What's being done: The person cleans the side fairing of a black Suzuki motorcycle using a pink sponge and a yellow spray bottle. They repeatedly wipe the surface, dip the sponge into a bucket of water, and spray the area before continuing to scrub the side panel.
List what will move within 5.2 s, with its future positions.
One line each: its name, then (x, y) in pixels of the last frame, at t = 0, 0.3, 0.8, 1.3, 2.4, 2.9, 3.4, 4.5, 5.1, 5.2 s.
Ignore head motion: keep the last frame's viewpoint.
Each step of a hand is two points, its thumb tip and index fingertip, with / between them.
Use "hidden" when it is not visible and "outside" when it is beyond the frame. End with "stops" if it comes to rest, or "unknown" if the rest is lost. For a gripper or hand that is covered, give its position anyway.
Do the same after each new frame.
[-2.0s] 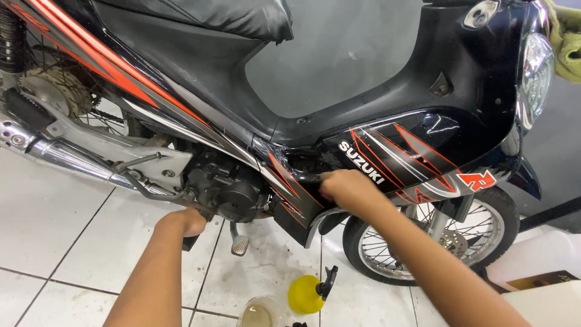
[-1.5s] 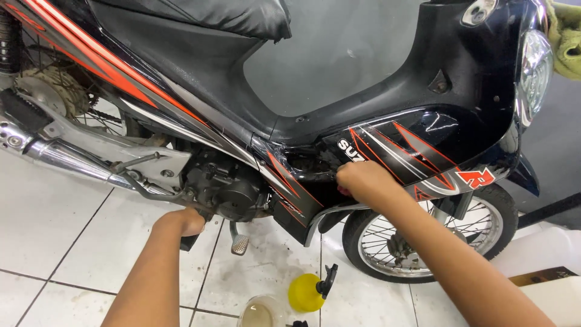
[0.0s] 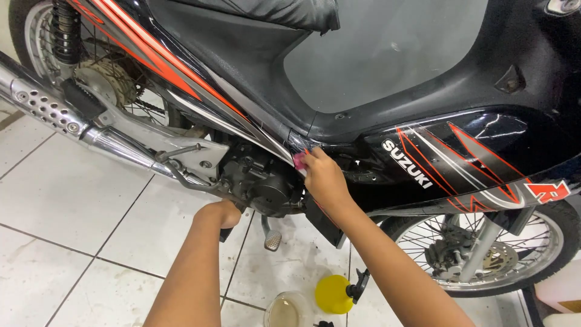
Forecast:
pink sponge: (300, 161) (300, 148) (303, 140) (315, 187) hidden hidden (395, 220) outside outside outside
left hand: (233, 214)/(226, 206) (234, 214)/(225, 205) (232, 216)/(223, 205) (229, 215)/(222, 205) (229, 217)/(222, 204) (235, 222)/(219, 209) (254, 228)/(246, 234) (383, 257)/(390, 204) (378, 254)/(383, 203) (378, 253)/(382, 203)
right hand: (311, 169)/(304, 168) (306, 155)/(299, 152) (309, 145)/(302, 141) (322, 197)/(320, 197) (320, 233)/(319, 242) (324, 239)/(321, 243) (402, 232)/(398, 224) outside outside outside

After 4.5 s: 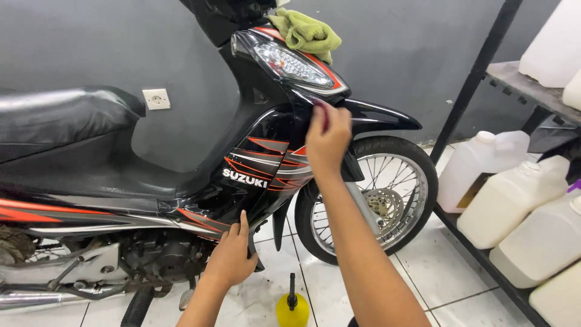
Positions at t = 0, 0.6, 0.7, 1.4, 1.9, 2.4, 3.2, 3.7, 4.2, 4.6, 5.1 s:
pink sponge: (321, 114) (310, 104) (339, 115) (287, 89) (278, 91) (321, 107) (340, 128) (318, 122) (304, 123) (329, 125) (303, 126)
left hand: (257, 254)/(243, 211) (254, 254)/(241, 214) (254, 253)/(241, 213) (250, 255)/(241, 215) stops
right hand: (318, 108)/(314, 102) (311, 104)/(306, 100) (335, 110)/(329, 119) (290, 94)/(285, 86) (284, 98)/(280, 87) (321, 106)/(315, 102) (338, 126)/(337, 118) (313, 132)/(319, 115) (305, 131)/(310, 116) (323, 132)/(328, 117) (304, 135)/(307, 125)

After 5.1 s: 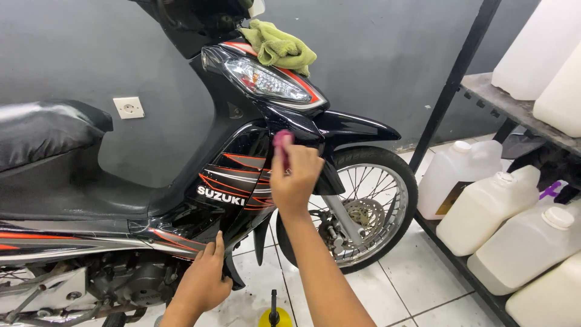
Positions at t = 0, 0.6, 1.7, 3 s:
pink sponge: (282, 143) (291, 147) (309, 170) (301, 180)
right hand: (284, 151)/(286, 141) (288, 152)/(287, 151) (314, 163)/(311, 162) (303, 175)/(303, 182)

